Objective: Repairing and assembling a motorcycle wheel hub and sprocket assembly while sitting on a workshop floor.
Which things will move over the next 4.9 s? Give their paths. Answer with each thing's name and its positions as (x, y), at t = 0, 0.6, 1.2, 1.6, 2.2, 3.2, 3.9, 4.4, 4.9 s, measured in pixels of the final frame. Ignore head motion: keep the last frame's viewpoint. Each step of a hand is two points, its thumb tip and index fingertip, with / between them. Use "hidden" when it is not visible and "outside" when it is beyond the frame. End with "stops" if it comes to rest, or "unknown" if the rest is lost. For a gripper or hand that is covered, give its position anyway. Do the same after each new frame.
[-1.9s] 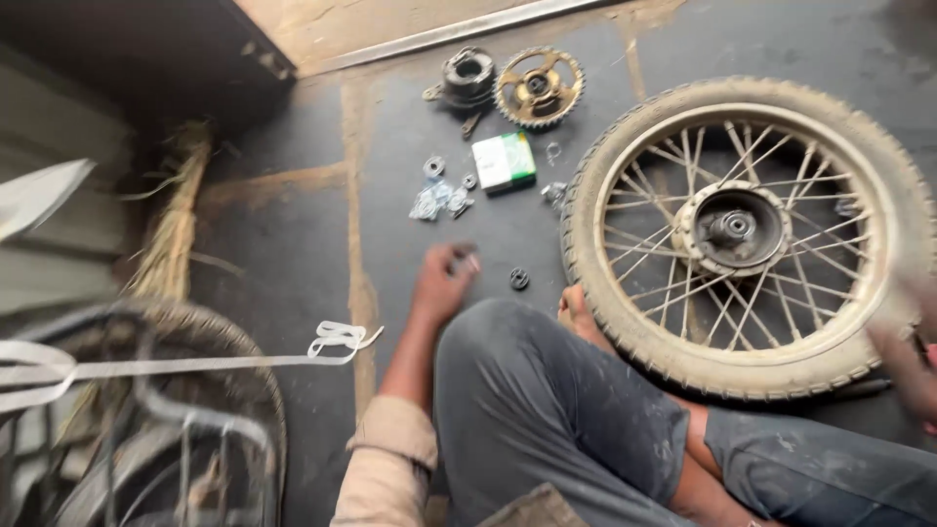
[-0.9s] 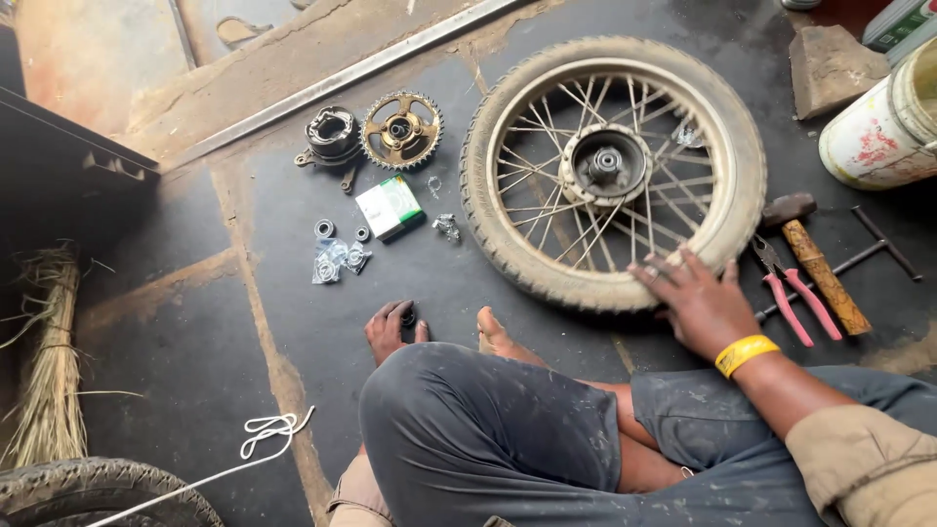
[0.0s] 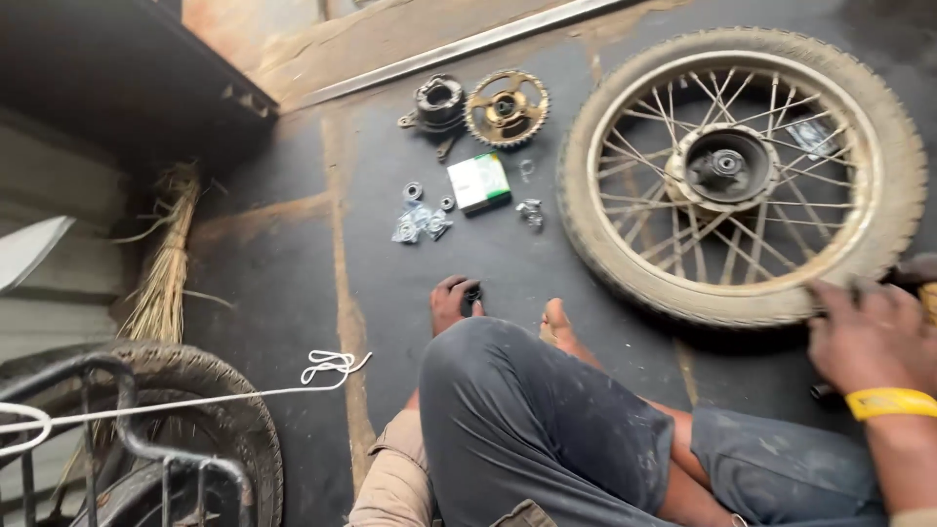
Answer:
spoked motorcycle wheel: (736, 176) (716, 176) (730, 145) (787, 266) stops
dark cloth rag: hidden hidden hidden hidden hidden (698, 372) (743, 385) (687, 381) (712, 435)
metal spacer sleeve: hidden hidden (493, 108) (526, 113) (577, 201) (682, 359) (793, 331) hidden hidden
left hand: (478, 306)/(472, 284) (465, 249)/(460, 245) (491, 104)/(480, 104) (511, 106)/(507, 106) (538, 202)/(539, 199) (695, 375)/(694, 374) (735, 418)/(729, 401) (661, 337)/(655, 344) (722, 408)/(690, 398)
right hand: (805, 327)/(818, 286) (734, 350)/(755, 288) (712, 355)/(731, 293) (923, 337)/outside outside (692, 401)/(714, 362) (799, 358)/(755, 327) (754, 386)/(762, 350) (717, 390)/(679, 381)

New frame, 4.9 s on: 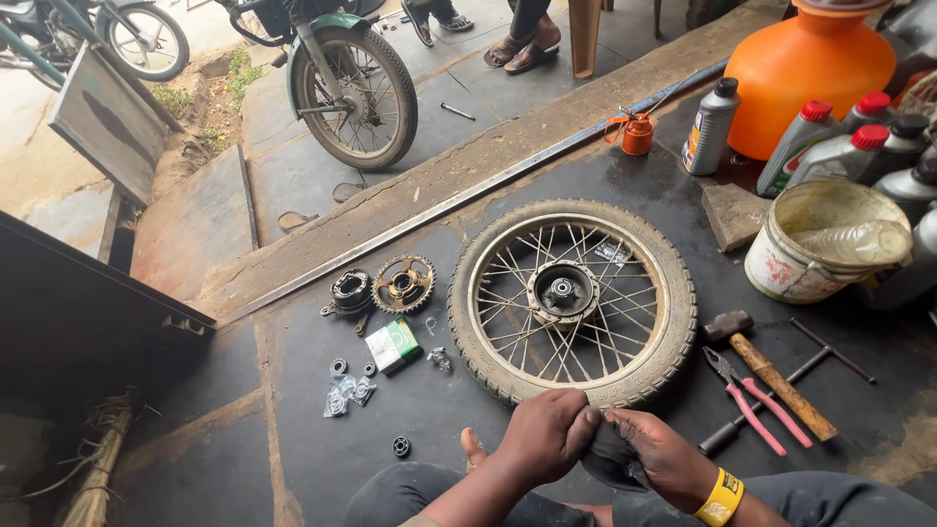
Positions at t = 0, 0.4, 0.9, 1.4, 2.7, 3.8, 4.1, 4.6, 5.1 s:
dark cloth rag: (611, 454) (590, 438) (594, 436) (605, 429) (593, 455) (607, 377) (601, 369) (617, 370) (587, 393)
metal spacer sleeve: hidden hidden hidden hidden hidden (604, 377) (601, 379) (562, 364) (567, 364)
left hand: (593, 413)/(577, 419) (570, 391)/(583, 430) (573, 395)/(584, 436) (591, 411)/(578, 390) (589, 403)/(575, 416) (583, 391)/(583, 360) (578, 390)/(575, 354) (541, 372)/(532, 347) (551, 374)/(536, 357)
right hand: (611, 421)/(586, 426) (597, 414)/(599, 403) (610, 431)/(613, 410) (618, 398)/(597, 416) (592, 442)/(581, 442) (643, 381)/(643, 369) (638, 393)/(635, 381) (686, 351)/(666, 338) (634, 388)/(629, 374)

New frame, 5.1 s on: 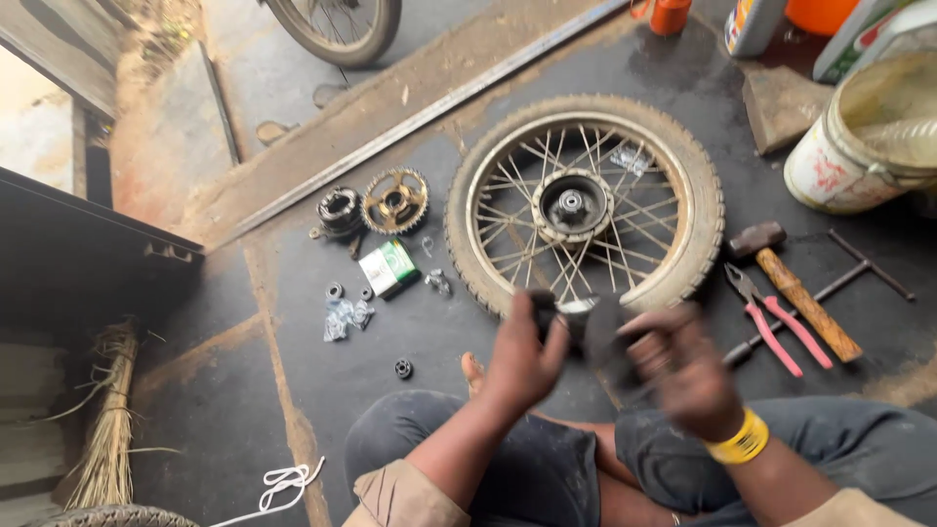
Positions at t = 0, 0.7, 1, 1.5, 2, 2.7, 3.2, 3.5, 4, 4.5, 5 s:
dark cloth rag: (597, 337) (591, 326) (569, 350) (620, 390) (580, 383) (598, 403) (579, 390) (616, 421) (558, 332) (569, 316) (598, 374)
metal spacer sleeve: (575, 306) hidden hidden hidden hidden hidden hidden hidden (561, 309) (600, 321) (608, 333)
left hand: (558, 318)/(541, 299) (543, 323)/(544, 314) (508, 306)/(525, 305) (600, 370)/(601, 336) (572, 342)/(579, 377) (591, 368)/(580, 363) (567, 339)/(567, 373) (588, 371)/(575, 378) (527, 293)/(537, 317) (556, 303)/(571, 300) (601, 324)/(590, 338)
right hand: (650, 330)/(645, 315) (636, 322)/(638, 302) (634, 330)/(626, 307) (631, 362)/(603, 360) (595, 375)/(593, 352) (587, 362)/(583, 339) (588, 376)/(587, 358) (602, 388)/(578, 381) (590, 328)/(583, 308) (612, 331)/(608, 302) (613, 338)/(606, 362)

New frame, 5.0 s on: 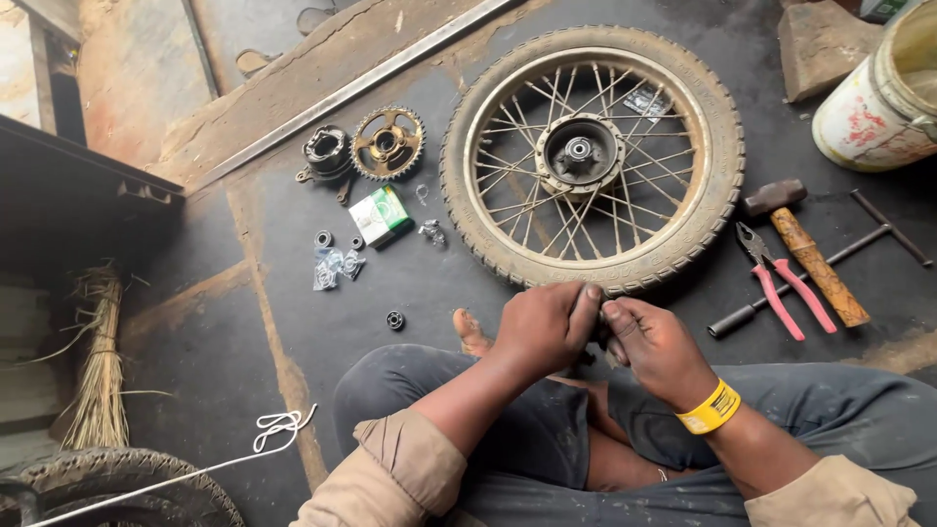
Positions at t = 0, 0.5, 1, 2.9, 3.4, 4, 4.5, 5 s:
brass-coloured sprocket with hub: (388, 143) (388, 143) (388, 143) (387, 221) (437, 309) stops
dark cloth rag: (593, 348) (548, 336) (577, 506) hidden hidden hidden (534, 472) (534, 472)
metal spacer sleeve: (605, 303) (624, 283) (526, 305) hidden hidden hidden (742, 300) (742, 300)
shiny new ball bearing: hidden hidden hidden (327, 285) (327, 285) (360, 318) (467, 380) (460, 396)
clear plastic bearing wrapper: (337, 266) (337, 266) (337, 266) (337, 266) (337, 266) (382, 301) (487, 367) (469, 396)
left hand: (599, 295)/(585, 309) (530, 264)/(525, 272) outside unknown
right hand: (610, 308)/(601, 331) (640, 283)/(635, 282) (559, 245)/(551, 241) (377, 261)/(354, 221) (323, 285)/(340, 265) (352, 297)/(363, 292) (462, 399)/(450, 363) (454, 411)/(462, 398)

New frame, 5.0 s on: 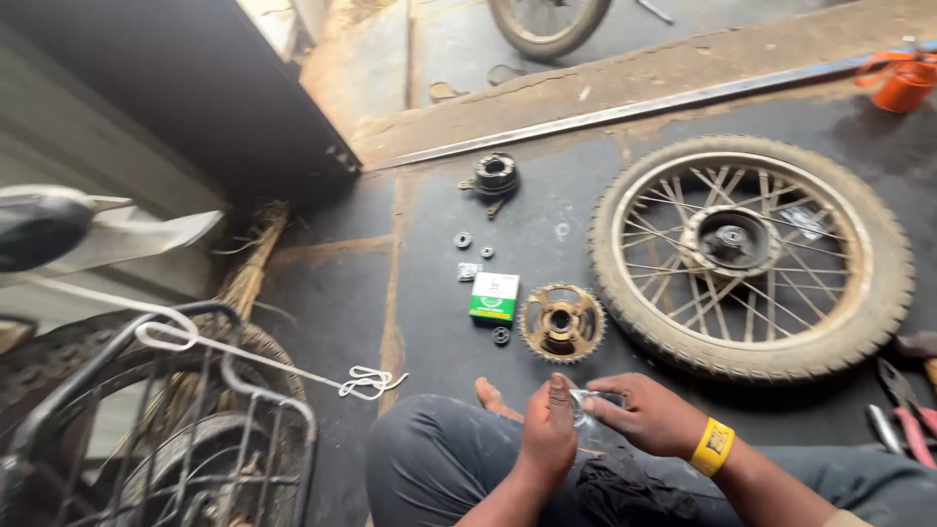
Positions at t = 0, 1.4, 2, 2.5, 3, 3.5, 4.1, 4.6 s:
shiny new ball bearing: (581, 400) (612, 396) (607, 361) (585, 338) (561, 315) (559, 315) (556, 316) (560, 323)
clear plastic bearing wrapper: (583, 405) (600, 405) (415, 352) (520, 376) stops
left hand: (562, 382)/(578, 406) (598, 400)/(598, 383) (421, 357)/(389, 338) (402, 350)/(395, 341) (405, 348)/(406, 339) (405, 347)/(412, 341) (407, 354)/(415, 350) (439, 360)/(437, 360)
right hand: (586, 407)/(589, 401) (628, 354)/(597, 361) (600, 370)/(595, 359) (580, 337)/(586, 325) (561, 314)/(552, 304) (567, 315)/(552, 311) (551, 363)/(555, 324) (592, 359)/(582, 320)

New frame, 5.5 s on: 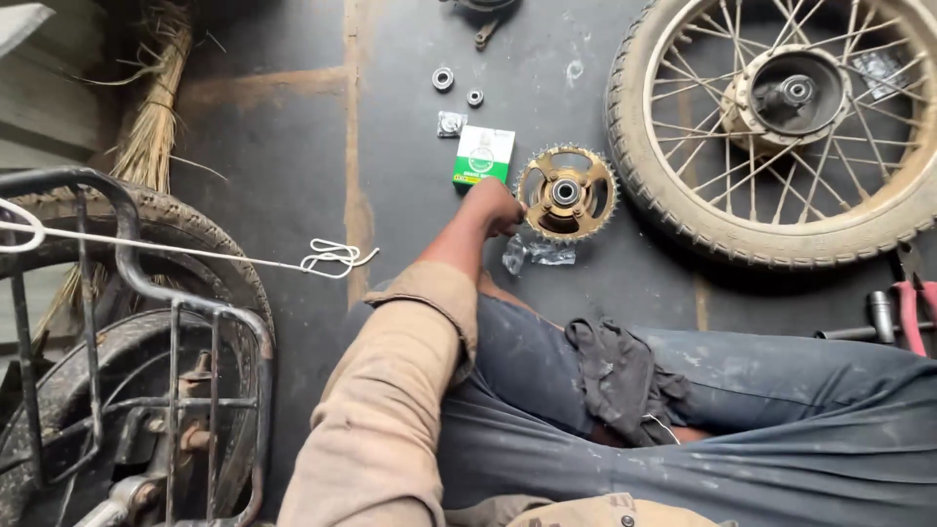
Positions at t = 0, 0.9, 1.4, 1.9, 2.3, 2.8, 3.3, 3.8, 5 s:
brass-coloured sprocket with hub: (565, 192) (565, 192) (565, 192) (565, 192) (565, 192) (565, 192) (581, 189) (576, 163) (632, 213)
green and white box: (483, 157) (483, 157) (483, 157) (504, 150) (488, 144) (499, 155) (489, 153) stops
metal spacer sleeve: (881, 315) (881, 315) (881, 315) (881, 315) (881, 315) (881, 315) (886, 305) hidden (688, 228)
wooden-handled hammer: hidden (606, 201) (681, 197) (817, 440) outside hidden hidden hidden hidden
left hand: (526, 215)/(508, 230) (521, 216)/(513, 212) (526, 195)/(503, 195) (499, 178)/(478, 118) (464, 161)/(452, 121) (501, 165)/(459, 133) (586, 243)/(573, 182) (570, 172)/(567, 167) (604, 242)/(613, 200)
right hand: (896, 279)/(892, 279) (626, 235)/(643, 231) (712, 243)/(711, 229) (884, 467)/(880, 450) outside outside (849, 310)/(864, 300) unknown

